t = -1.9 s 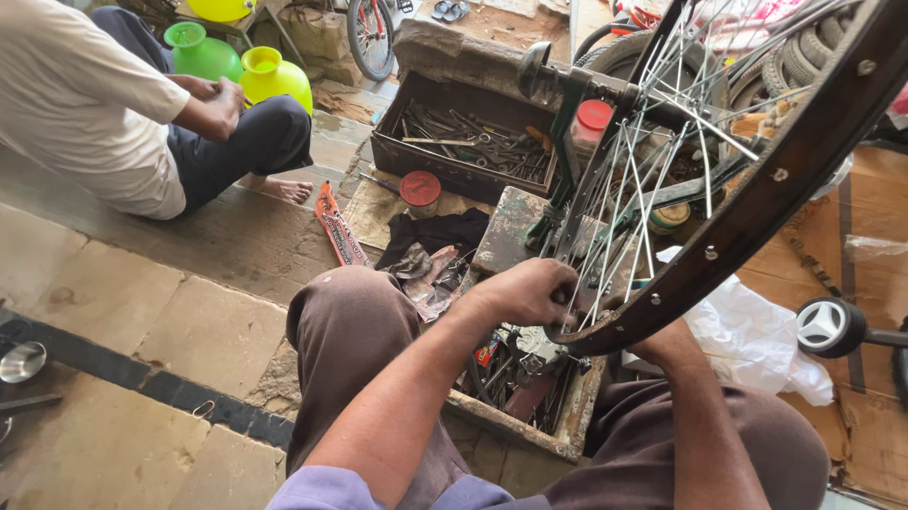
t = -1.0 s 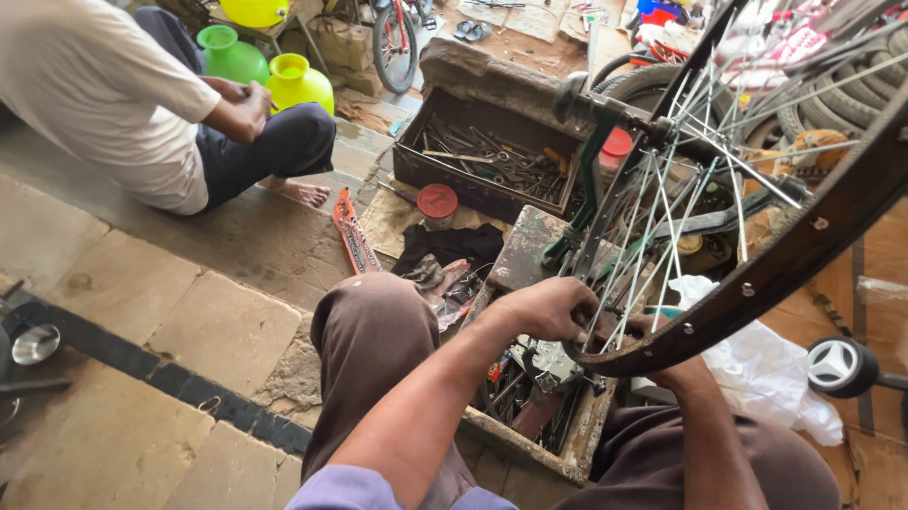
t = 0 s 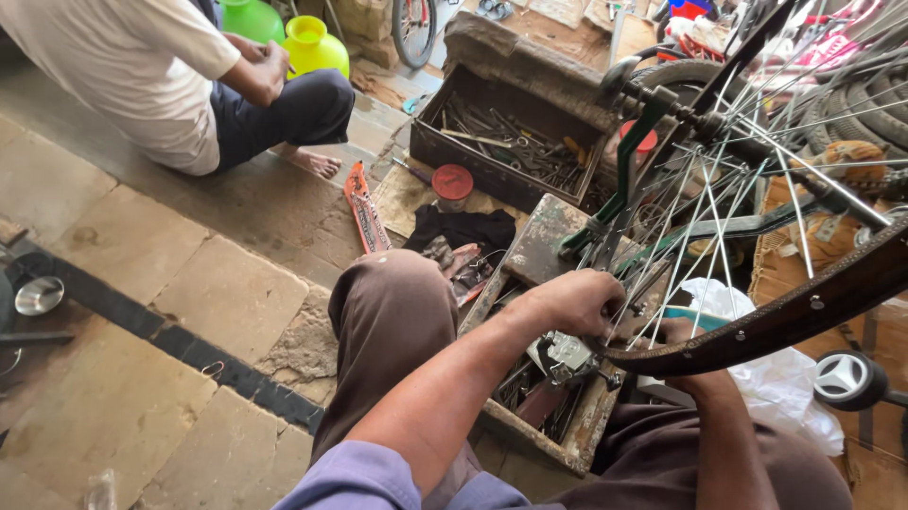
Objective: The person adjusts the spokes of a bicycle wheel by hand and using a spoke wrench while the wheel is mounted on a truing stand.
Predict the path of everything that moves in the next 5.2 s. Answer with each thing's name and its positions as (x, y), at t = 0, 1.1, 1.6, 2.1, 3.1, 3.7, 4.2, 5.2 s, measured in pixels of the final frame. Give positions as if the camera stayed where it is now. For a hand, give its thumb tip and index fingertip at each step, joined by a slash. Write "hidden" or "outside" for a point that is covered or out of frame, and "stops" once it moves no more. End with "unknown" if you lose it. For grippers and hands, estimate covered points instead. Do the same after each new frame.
bicycle wheel with dark rim: (745, 191) (633, 214) (647, 188) (634, 181) outside outside (881, 103) outside
small round metal spoke wrench: hidden (668, 332) hidden hidden hidden (627, 351) (638, 352) (658, 366)
left hand: (614, 336)/(614, 320) (616, 308)/(627, 288) (641, 324)/(647, 306) (629, 329)/(628, 313) (766, 372)/(791, 327) (876, 270)/(900, 243) (815, 132)/(880, 86) outside
right hand: (628, 344)/(633, 335) (676, 331)/(678, 323) (679, 333)/(679, 328) (677, 342)/(677, 329) (613, 349)/(608, 342) (630, 353)/(629, 342) (641, 349)/(639, 336) (656, 363)/(657, 354)

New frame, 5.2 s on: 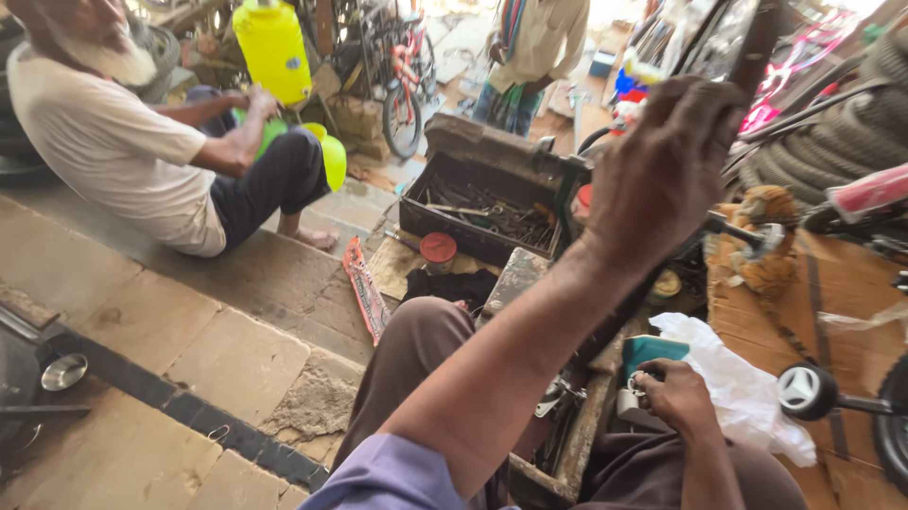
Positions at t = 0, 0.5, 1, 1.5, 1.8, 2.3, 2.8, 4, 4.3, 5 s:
bicycle wheel with dark rim: (695, 127) (702, 173) (658, 189) (635, 221) (566, 253) (562, 254) (591, 232) (564, 237) stops
small round metal spoke wrench: (640, 381) (634, 362) (628, 340) (611, 319) (601, 307) (594, 330) (572, 332) (568, 329) stops
left hand: (738, 113)/(732, 104) (652, 316)/(650, 299) (567, 342)/(561, 327) (551, 364)/(544, 337) (545, 356)/(538, 342) (552, 355)/(538, 336) (555, 348)/(539, 323) (602, 275)/(580, 255) stops
right hand: (637, 377)/(639, 371) (624, 352)/(629, 342) (632, 334)/(630, 328) (618, 303)/(613, 302) (603, 304)/(601, 296) (593, 326)/(590, 316) (576, 328)/(565, 322) stops

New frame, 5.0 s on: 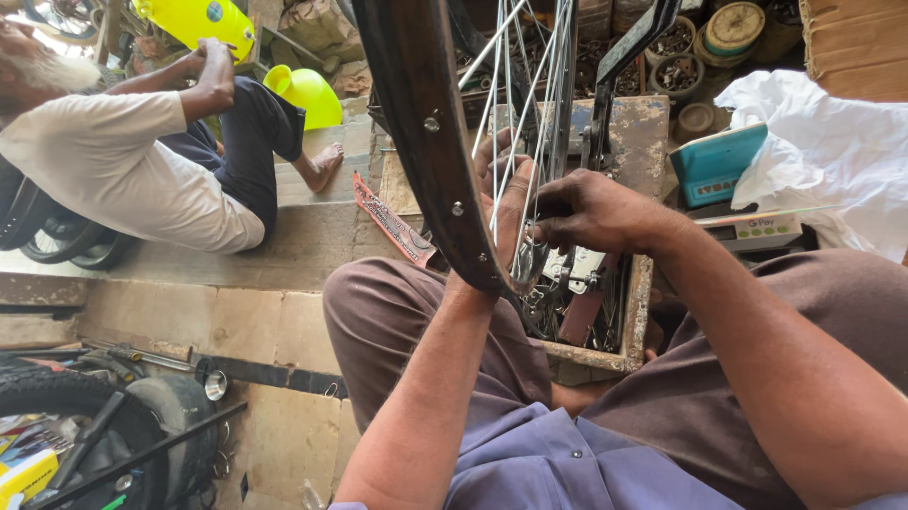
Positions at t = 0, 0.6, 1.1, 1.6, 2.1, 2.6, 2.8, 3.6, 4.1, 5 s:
bicycle wheel with dark rim: (468, 135) (505, 100) (505, 101) (504, 100) (511, 98) (514, 99) (521, 100) (535, 101) (528, 99) (538, 93)
small round metal spoke wrench: (531, 231) (544, 212) hidden hidden hidden hidden hidden hidden hidden hidden
left hand: (526, 169)/(504, 135) (529, 172)/(522, 185) (516, 183)/(506, 168) (510, 184)/(509, 163) (501, 180)/(508, 169) (511, 186)/(515, 174) (517, 190)/(517, 167) (529, 189)/(509, 145) stops
right hand: (536, 236)/(529, 217) (540, 230)/(532, 217) (543, 247)/(531, 222) (533, 249)/(522, 218) (541, 247)/(527, 229) (550, 246)/(534, 231) (540, 247)/(529, 225) (544, 247)/(531, 221) (555, 247)/(533, 223) (554, 247)/(536, 210)

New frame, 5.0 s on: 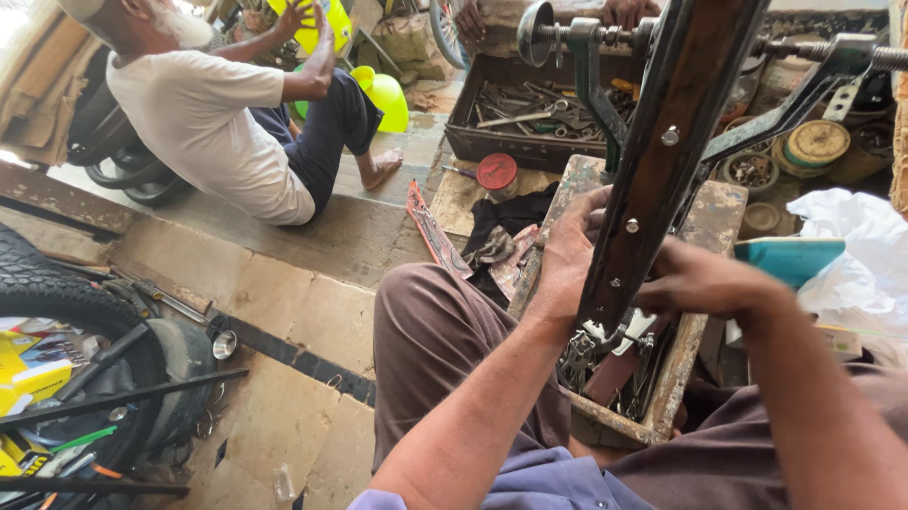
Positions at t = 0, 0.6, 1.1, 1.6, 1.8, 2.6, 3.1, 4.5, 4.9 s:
bicycle wheel with dark rim: (667, 149) (657, 152) (655, 149) (659, 148) (661, 147) (651, 150) (650, 140) stops
left hand: (638, 233)/(618, 191) (633, 232)/(618, 193) (633, 233)/(619, 192) (640, 235)/(626, 193) (636, 236)/(620, 191) (633, 235)/(618, 193) (624, 240)/(623, 216) (629, 242)/(619, 199) (633, 245)/(622, 199)
right hand: (628, 297)/(615, 258) (617, 299)/(609, 272) (625, 298)/(610, 276) (609, 279)/(603, 259) (624, 289)/(616, 280) (616, 286)/(612, 258) (610, 299)/(594, 260) (612, 292)/(605, 271) (616, 297)/(605, 274)

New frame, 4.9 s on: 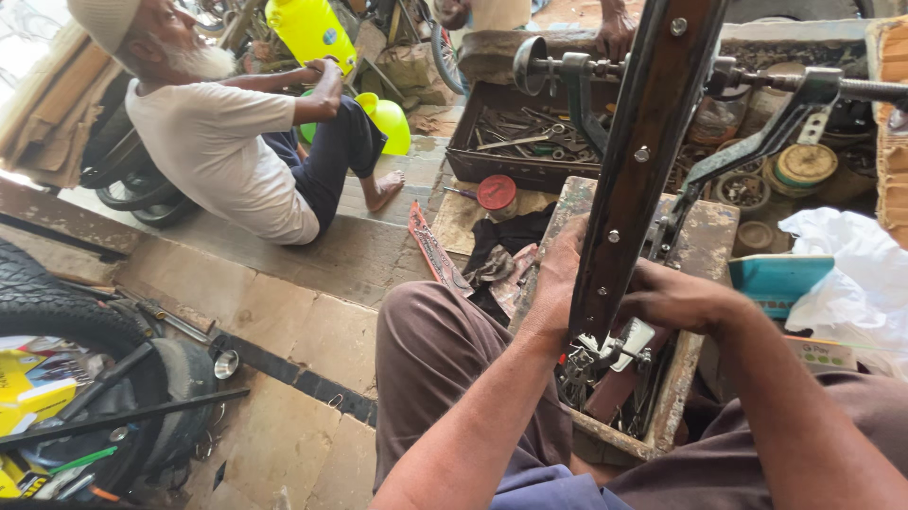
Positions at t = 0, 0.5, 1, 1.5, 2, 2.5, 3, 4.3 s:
bicycle wheel with dark rim: (645, 159) (641, 164) (586, 209) (614, 175) (653, 141) (635, 196) (550, 176) (545, 177)
small round metal spoke wrench: hidden hidden hidden hidden hidden hidden (637, 279) (591, 301)
left hand: (626, 257)/(615, 213) (616, 256)/(616, 238) (624, 244)/(610, 219) (622, 243)/(622, 243) (593, 253)/(590, 244) (599, 282)/(589, 257) (605, 253)/(606, 257) (581, 239)/(587, 257)
right hand: (612, 308)/(601, 286) (609, 297)/(603, 287) (615, 293)/(608, 278) (614, 297)/(601, 273) (610, 282)/(614, 269) (629, 269)/(624, 247) (647, 285)/(641, 270) (602, 319)/(588, 274)

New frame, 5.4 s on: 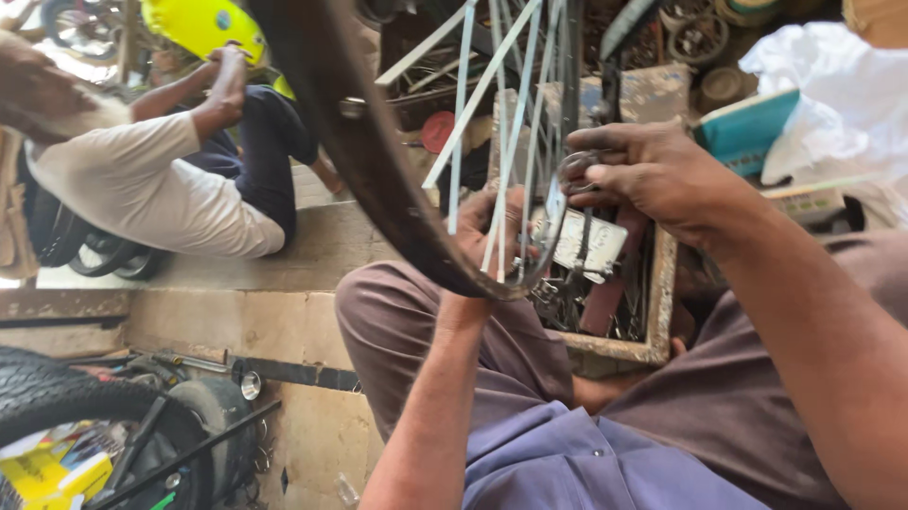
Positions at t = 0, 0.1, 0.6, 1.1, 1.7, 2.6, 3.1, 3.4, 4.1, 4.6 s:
small round metal spoke wrench: (576, 171) (574, 190) (570, 235) (532, 240) (549, 231) (542, 235) stops
left hand: (518, 194)/(528, 202) (520, 195)/(526, 203) (520, 195)/(517, 195) (521, 191)/(513, 185) (528, 191)/(526, 185) (529, 203)/(517, 186) stops
right hand: (594, 171)/(572, 144) (589, 183)/(569, 163) (572, 232)/(562, 216) (540, 237)/(515, 216) (551, 235)/(542, 216) (549, 245)/(522, 218) (545, 247)/(525, 218) (553, 246)/(522, 226) (535, 250)/(520, 220) (537, 246)/(541, 198)

